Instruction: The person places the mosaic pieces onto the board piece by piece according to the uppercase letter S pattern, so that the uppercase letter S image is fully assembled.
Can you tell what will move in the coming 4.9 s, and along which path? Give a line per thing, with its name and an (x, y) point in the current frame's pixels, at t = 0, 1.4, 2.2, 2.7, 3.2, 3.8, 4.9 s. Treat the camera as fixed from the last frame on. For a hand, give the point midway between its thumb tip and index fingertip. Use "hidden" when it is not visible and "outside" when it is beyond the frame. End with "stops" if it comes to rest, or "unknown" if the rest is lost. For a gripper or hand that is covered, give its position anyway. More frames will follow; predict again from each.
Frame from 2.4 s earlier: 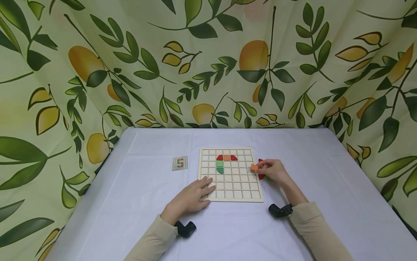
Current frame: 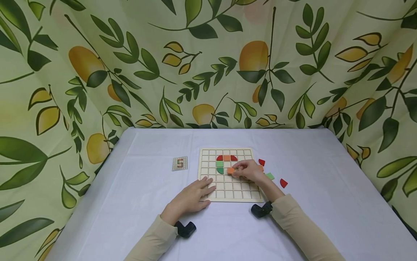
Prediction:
right hand: (234, 173) (231, 172) (231, 172) (231, 172) (232, 173) (234, 177) (254, 182)

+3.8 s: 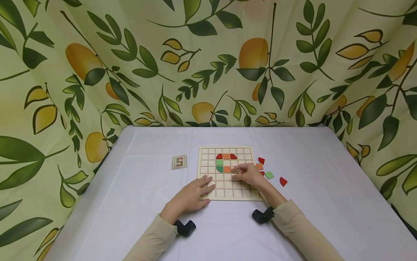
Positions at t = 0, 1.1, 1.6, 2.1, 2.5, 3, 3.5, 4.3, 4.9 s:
right hand: (234, 175) (254, 181) (271, 179) (280, 179) (289, 183) (290, 186) (286, 185) (283, 181) (281, 179)

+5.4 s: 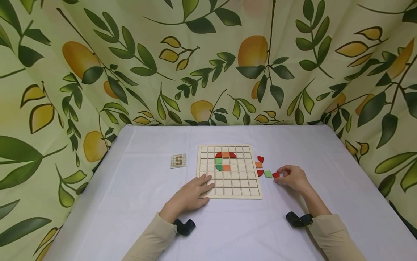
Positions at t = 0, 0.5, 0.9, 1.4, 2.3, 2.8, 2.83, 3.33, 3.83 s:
red quarter-circle tile: (276, 175) (270, 173) (264, 173) (257, 169) (248, 169) (243, 169) (242, 169) (237, 169) (235, 169)
right hand: (281, 178) (273, 174) (268, 174) (260, 172) (251, 171) (245, 171) (245, 171) (239, 172) (236, 170)

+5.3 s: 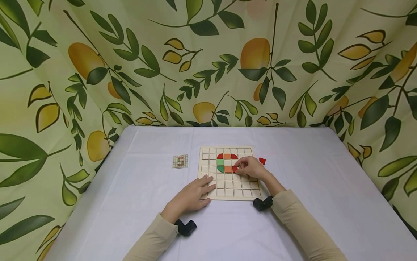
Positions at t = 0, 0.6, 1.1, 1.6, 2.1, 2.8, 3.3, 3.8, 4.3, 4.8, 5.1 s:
right hand: (238, 171) (244, 169) (253, 167) (260, 169) (267, 173) (272, 176) (274, 178) (275, 179) (275, 179) (273, 178) (269, 179)

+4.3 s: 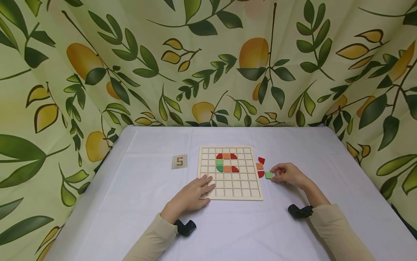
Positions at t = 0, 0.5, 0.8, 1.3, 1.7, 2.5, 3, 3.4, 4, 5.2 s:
light green square tile: (269, 175) (267, 175) (263, 175) (259, 176) (252, 176) (242, 175) (239, 176) stops
right hand: (274, 178) (272, 178) (268, 178) (264, 179) (257, 179) (248, 178) (243, 178) stops

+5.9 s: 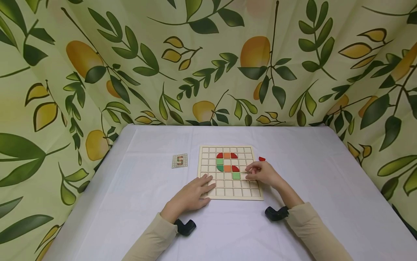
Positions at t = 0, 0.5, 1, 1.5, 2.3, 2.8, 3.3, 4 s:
red quarter-circle tile: hidden (261, 173) (261, 173) (261, 173) (261, 174) (262, 174) (261, 174) (253, 177)
right hand: (249, 176) (256, 176) (263, 175) (264, 175) (264, 176) (264, 176) (263, 176) (255, 180)

